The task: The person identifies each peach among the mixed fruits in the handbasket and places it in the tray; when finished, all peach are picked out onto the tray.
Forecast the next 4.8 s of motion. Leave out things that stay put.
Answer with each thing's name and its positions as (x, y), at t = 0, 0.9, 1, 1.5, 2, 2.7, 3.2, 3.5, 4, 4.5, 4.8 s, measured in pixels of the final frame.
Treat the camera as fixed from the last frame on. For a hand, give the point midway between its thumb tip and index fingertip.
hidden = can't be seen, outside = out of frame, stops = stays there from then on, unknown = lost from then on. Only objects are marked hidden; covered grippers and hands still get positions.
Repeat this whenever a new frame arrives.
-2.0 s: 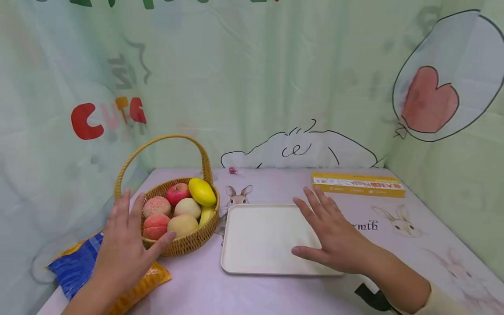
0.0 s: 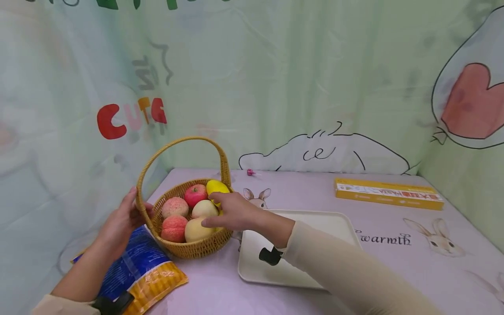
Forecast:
yellowish peach with pink tip: (197, 231) (193, 231) (192, 231) (194, 230) (198, 224) (216, 216) (243, 211) (255, 209) (257, 213) stops
right hand: (217, 210) (206, 232) (206, 233) (207, 228) (209, 222) (226, 212) (253, 208) (264, 208) (267, 214) (267, 216) (264, 208)

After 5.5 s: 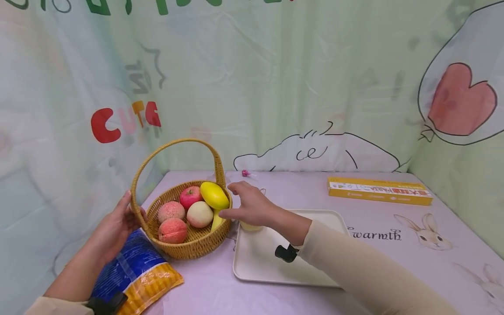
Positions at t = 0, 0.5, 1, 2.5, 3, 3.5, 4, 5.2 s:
pale cream and pink peach: (199, 215) (199, 215) (193, 212) (193, 217) (195, 220) (195, 219) (191, 215) (210, 210)
right hand: (235, 201) (218, 208) (203, 213) (207, 217) (207, 219) (208, 220) (205, 215) (224, 205)

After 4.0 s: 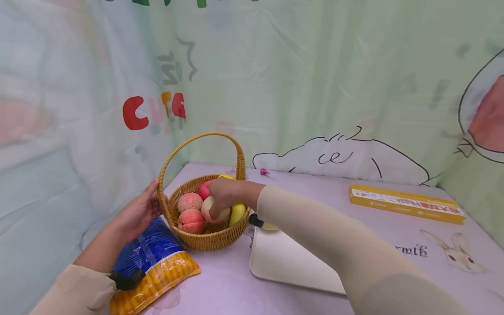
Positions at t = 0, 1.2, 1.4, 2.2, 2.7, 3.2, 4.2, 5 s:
pale cream and pink peach: (215, 209) (235, 206) (243, 207) (286, 202) (302, 202) (303, 216) (301, 223) (301, 223)
right hand: (224, 210) (246, 202) (254, 204) (295, 199) (312, 199) (312, 213) (309, 204) (278, 193)

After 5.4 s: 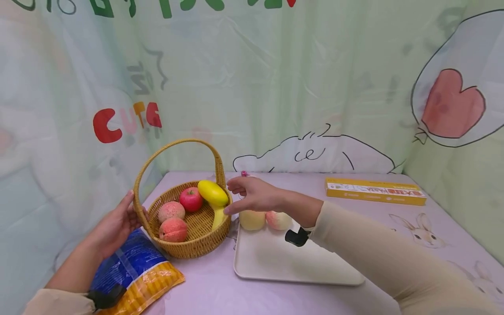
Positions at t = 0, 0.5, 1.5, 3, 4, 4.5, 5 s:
reddish peach: (173, 231) (173, 231) (173, 231) (173, 231) (178, 220) (190, 202) (202, 195)
right hand: (237, 197) (223, 200) (188, 215) (182, 229) (189, 217) (201, 201) (214, 195)

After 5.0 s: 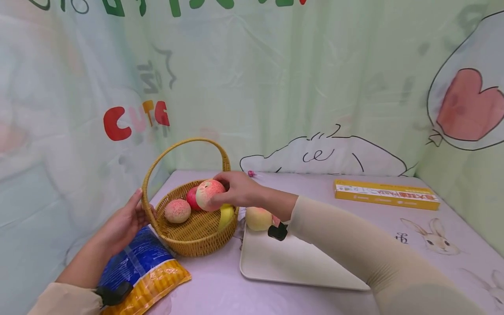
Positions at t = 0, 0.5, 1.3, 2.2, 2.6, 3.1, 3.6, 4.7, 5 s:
reddish peach: (210, 195) (235, 197) (258, 233) (253, 242) stops
right hand: (222, 195) (246, 196) (269, 232) (269, 236) (265, 229) (249, 219) (234, 213) (199, 208) (195, 206)

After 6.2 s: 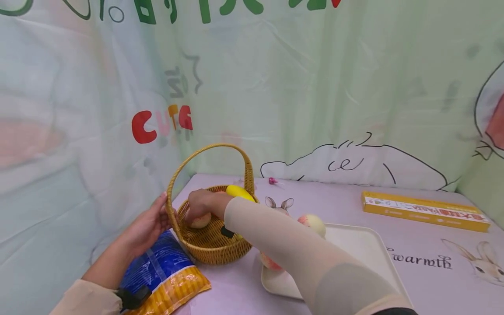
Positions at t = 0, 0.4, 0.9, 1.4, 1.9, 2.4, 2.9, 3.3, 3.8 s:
speckled pink peach: (198, 216) (196, 221) (191, 213) (197, 209) (208, 207) (226, 209) (253, 206) (283, 211) (304, 225)
right hand: (203, 217) (205, 225) (201, 215) (206, 212) (217, 210) (235, 214) (262, 209) (290, 214) (312, 228)

